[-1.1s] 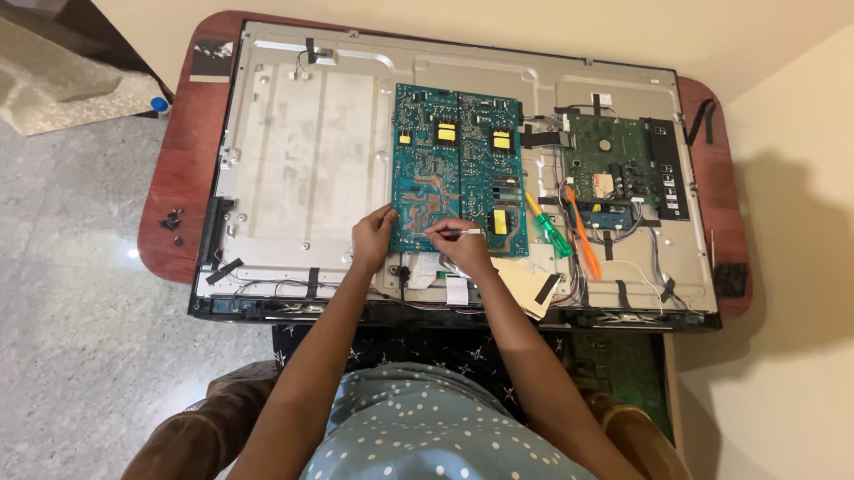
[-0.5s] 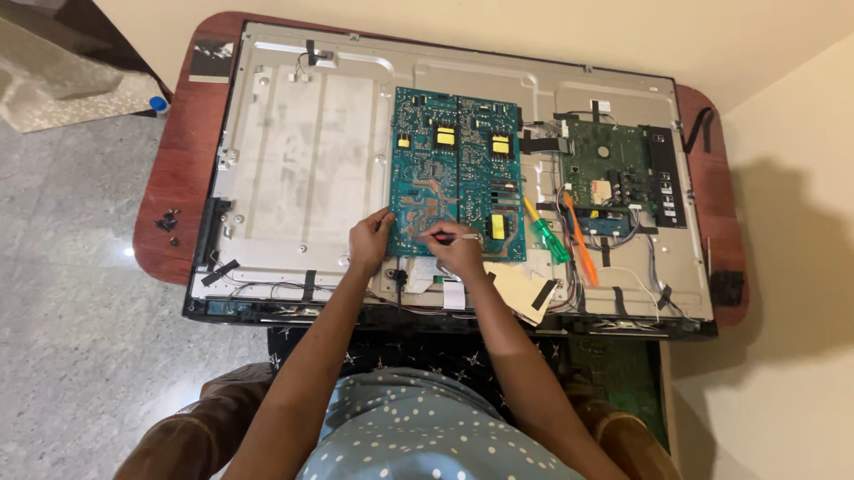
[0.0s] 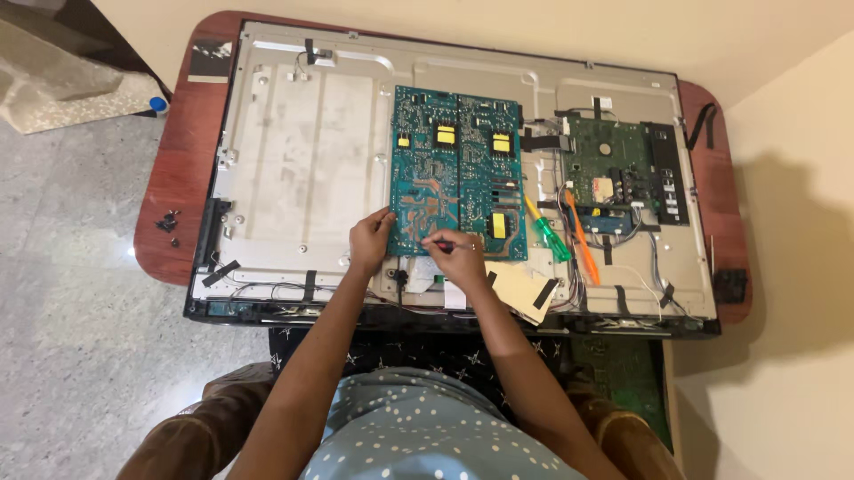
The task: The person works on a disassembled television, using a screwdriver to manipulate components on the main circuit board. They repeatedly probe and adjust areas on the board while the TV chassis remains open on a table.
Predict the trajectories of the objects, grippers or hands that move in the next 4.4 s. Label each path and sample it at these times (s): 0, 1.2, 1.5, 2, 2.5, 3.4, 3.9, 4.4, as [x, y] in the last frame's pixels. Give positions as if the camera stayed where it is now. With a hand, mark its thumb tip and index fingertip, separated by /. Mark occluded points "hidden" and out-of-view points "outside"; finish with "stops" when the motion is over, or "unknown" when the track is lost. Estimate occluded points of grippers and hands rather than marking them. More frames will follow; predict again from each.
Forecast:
small slim screwdriver with metal shaft: [450, 244] [462, 242] [450, 246] [431, 247] [430, 251] [430, 250] [431, 252] [425, 248]
right hand: [423, 238]/[423, 237] [447, 234]/[440, 237] [440, 251]/[447, 242] [438, 261]/[437, 241] [441, 265]/[420, 244] [432, 263]/[422, 244] [434, 267]/[420, 243] [429, 262]/[420, 240]

